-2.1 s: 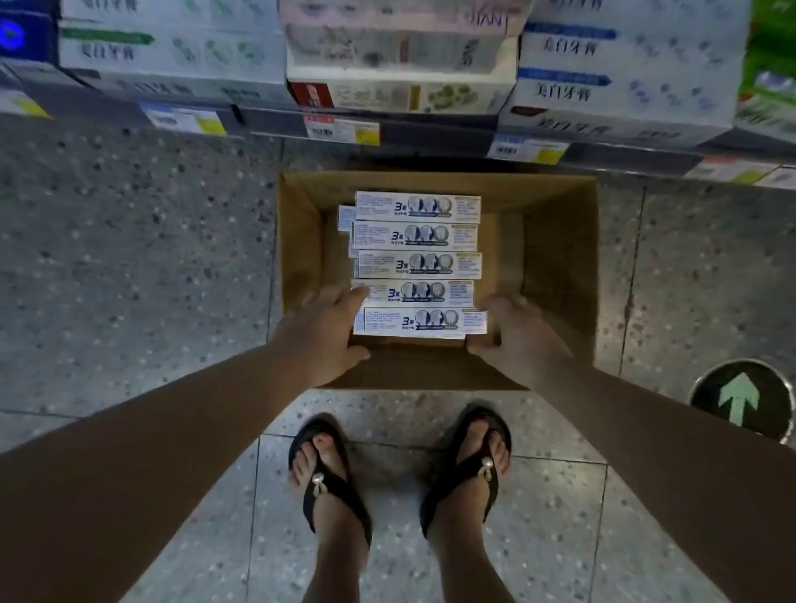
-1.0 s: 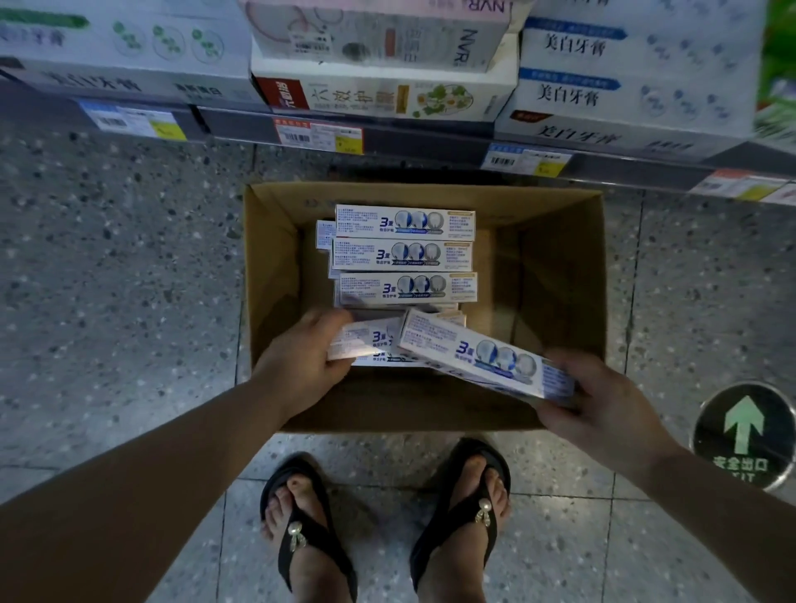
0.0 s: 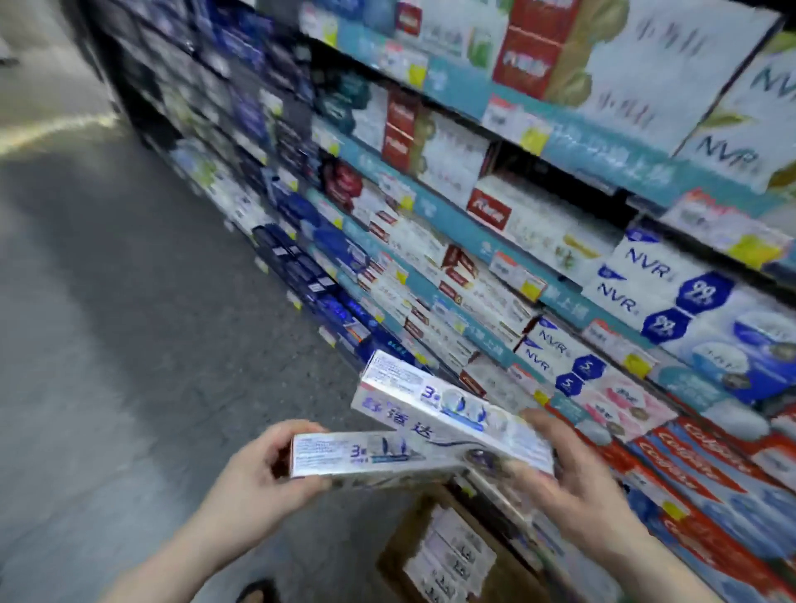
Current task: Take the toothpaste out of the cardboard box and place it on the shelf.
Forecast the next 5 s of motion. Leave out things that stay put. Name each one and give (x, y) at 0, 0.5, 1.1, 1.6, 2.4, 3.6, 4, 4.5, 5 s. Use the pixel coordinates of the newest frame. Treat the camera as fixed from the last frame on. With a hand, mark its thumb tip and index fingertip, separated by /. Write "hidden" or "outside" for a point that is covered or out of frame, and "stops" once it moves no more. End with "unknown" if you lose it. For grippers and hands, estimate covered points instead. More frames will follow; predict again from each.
white Sensodyne toothpaste box: (454, 416) (62, 132) outside outside outside outside outside outside outside
white Sensodyne toothpaste box: (373, 456) outside outside outside outside outside outside outside outside
left hand: (334, 497)/(339, 436) outside outside outside outside outside outside outside outside
right hand: (503, 479)/(504, 426) (83, 145)/(111, 130) outside outside outside outside outside outside outside

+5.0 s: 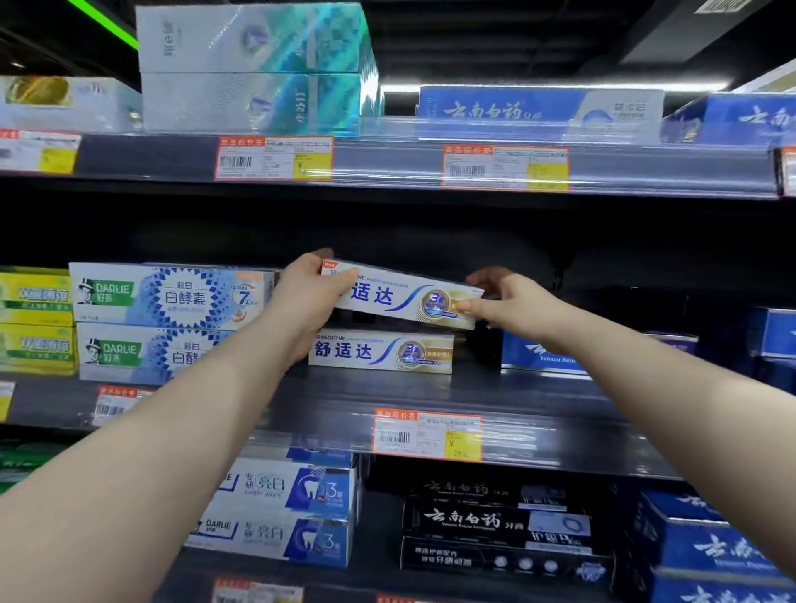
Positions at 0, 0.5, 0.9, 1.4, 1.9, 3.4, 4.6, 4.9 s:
white Sensodyne toothpaste box: (400, 295) (387, 312) (388, 311) (389, 312) (374, 319) hidden hidden hidden
left hand: (355, 270)/(339, 262) (344, 304)/(320, 270) (342, 317)/(320, 274) (349, 310)/(321, 263) (397, 357)/(393, 321) unknown
right hand: (454, 302)/(460, 282) (430, 338)/(431, 323) (432, 339)/(431, 324) (432, 338)/(431, 322) (480, 343)/(495, 294) unknown

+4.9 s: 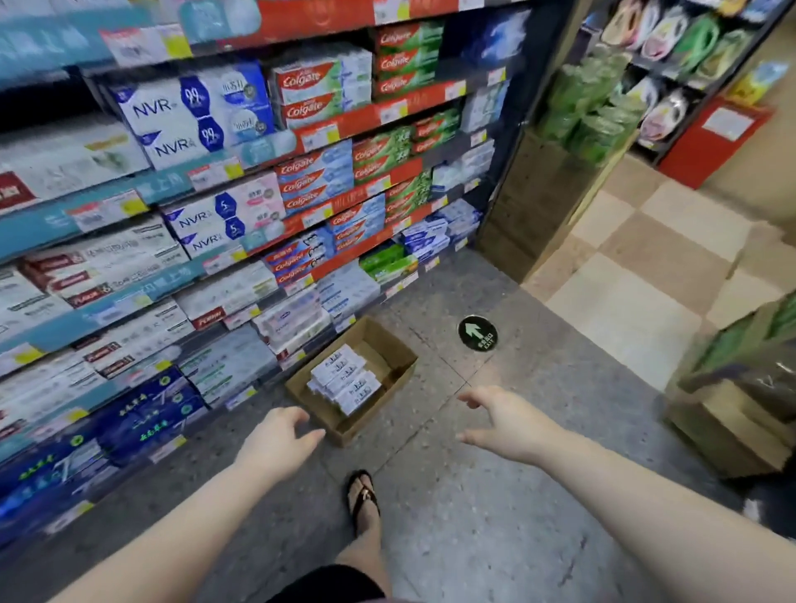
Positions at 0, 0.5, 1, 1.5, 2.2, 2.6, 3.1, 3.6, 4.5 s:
white Sensodyne toothpaste box: (347, 378) (347, 378) (347, 378) (347, 378) (351, 378) (373, 372) (370, 347) (340, 280) hidden
white Sensodyne toothpaste box: (340, 369) (340, 369) (340, 369) (340, 369) (340, 369) (342, 370) (333, 353) (262, 319) hidden
left hand: (325, 426)/(307, 415) (347, 322)/(333, 323) (355, 345)/(341, 345) (348, 379)/(331, 375) (330, 377)/(316, 370) (336, 386)/(322, 377) (332, 372)/(322, 363) (274, 340)/(241, 334) unknown
right hand: (453, 435)/(455, 393) (431, 301)/(424, 289) (385, 313)/(376, 310) (368, 361)/(358, 351) (367, 368)/(359, 361) (388, 365)/(380, 358) (390, 340)/(378, 330) (365, 256)/(339, 259) unknown

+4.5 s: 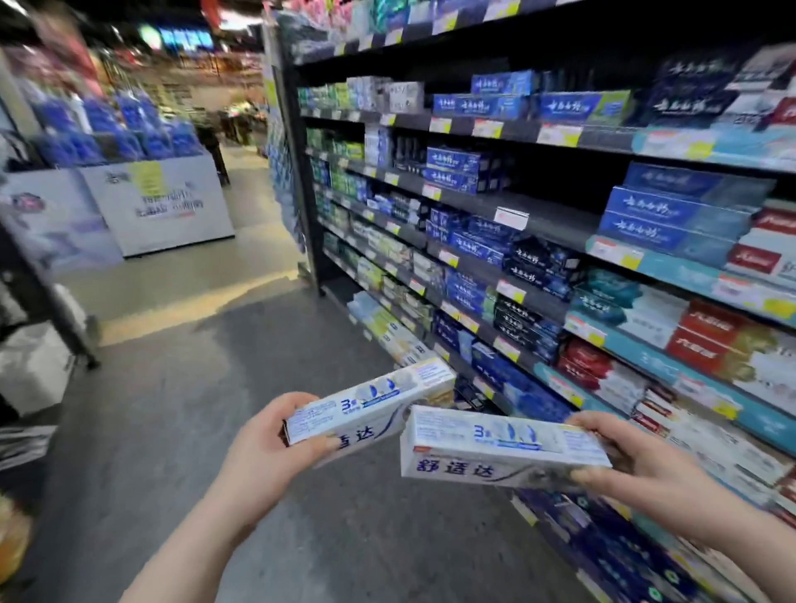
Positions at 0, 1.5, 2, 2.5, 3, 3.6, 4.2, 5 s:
white Sensodyne toothpaste box: (504, 450) (374, 139) (399, 97) (405, 111) stops
white Sensodyne toothpaste box: (369, 409) (341, 161) (363, 133) (371, 128) (378, 121) (397, 95) (424, 99) (423, 99)
left hand: (339, 446)/(333, 413) (324, 161)/(333, 166) (347, 134)/(353, 132) (351, 126)/(358, 121) (351, 115)/(364, 113) (366, 96)/(370, 87) (390, 90)/(395, 79) (384, 101)/(389, 93)
right hand: (565, 486)/(550, 435) (381, 137)/(381, 130) (398, 94)/(405, 92) (401, 105)/(413, 101) (400, 106)/(408, 101) (401, 107)/(406, 102) (409, 109)/(415, 100) (410, 99)/(410, 108)

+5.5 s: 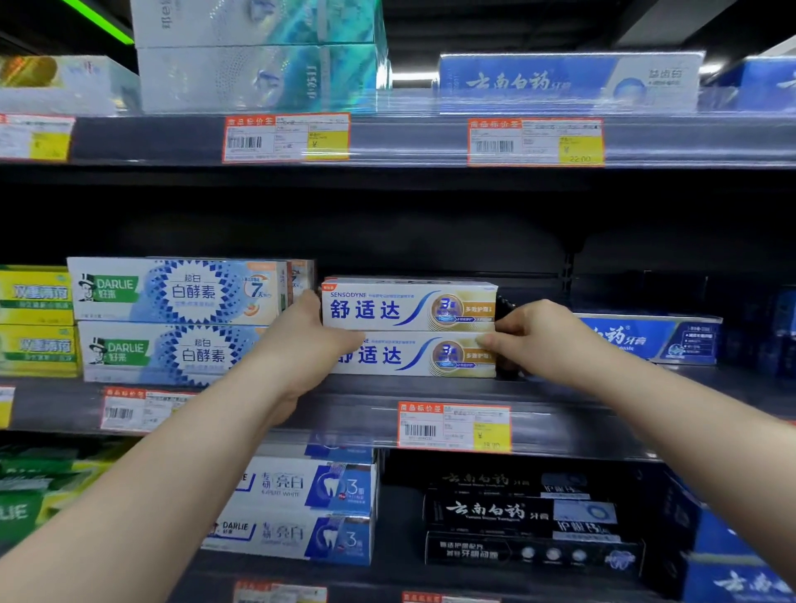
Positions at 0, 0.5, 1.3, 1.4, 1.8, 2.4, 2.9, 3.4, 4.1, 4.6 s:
left hand: (362, 338)/(356, 311) (356, 336)/(358, 318) (428, 358)/(426, 317) (473, 418)/(465, 383) outside unknown
right hand: (475, 333)/(496, 356) (462, 334)/(475, 349) (508, 330)/(520, 310) (538, 362)/(548, 337) outside unknown

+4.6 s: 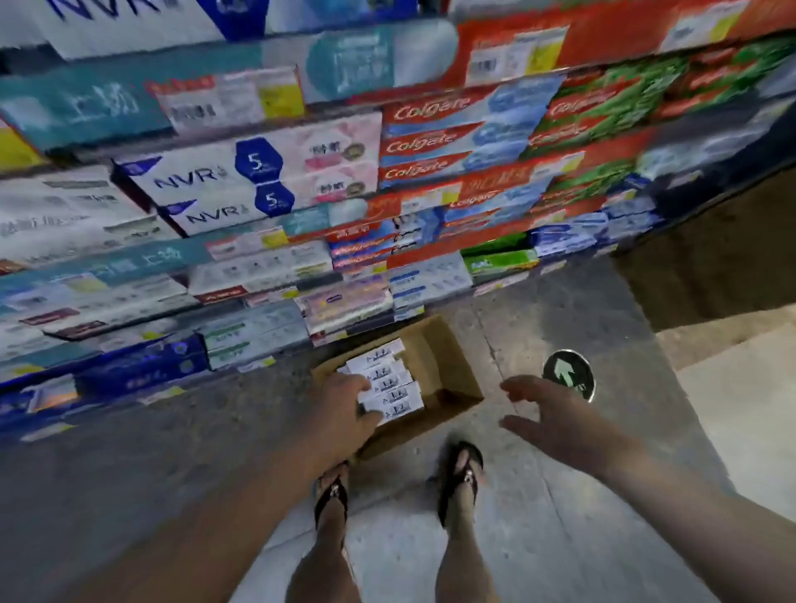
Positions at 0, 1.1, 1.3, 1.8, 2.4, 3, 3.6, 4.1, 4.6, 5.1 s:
white Sensodyne toothpaste box: (376, 356) (374, 354) (374, 355) (410, 352) (400, 349) (390, 342) outside hidden hidden hidden
white Sensodyne toothpaste box: hidden (368, 373) (368, 373) (368, 373) (371, 371) (354, 398) hidden hidden hidden hidden
left hand: (382, 411)/(373, 389) (372, 407)/(364, 396) (371, 405)/(365, 394) (364, 392)/(350, 373) (361, 381)/(351, 367) (341, 433)/(328, 413) unknown
right hand: (499, 419)/(498, 392) (401, 361)/(395, 339) (397, 362)/(394, 342) (429, 363)/(429, 344) (418, 359)/(417, 341) (427, 351)/(419, 327) unknown

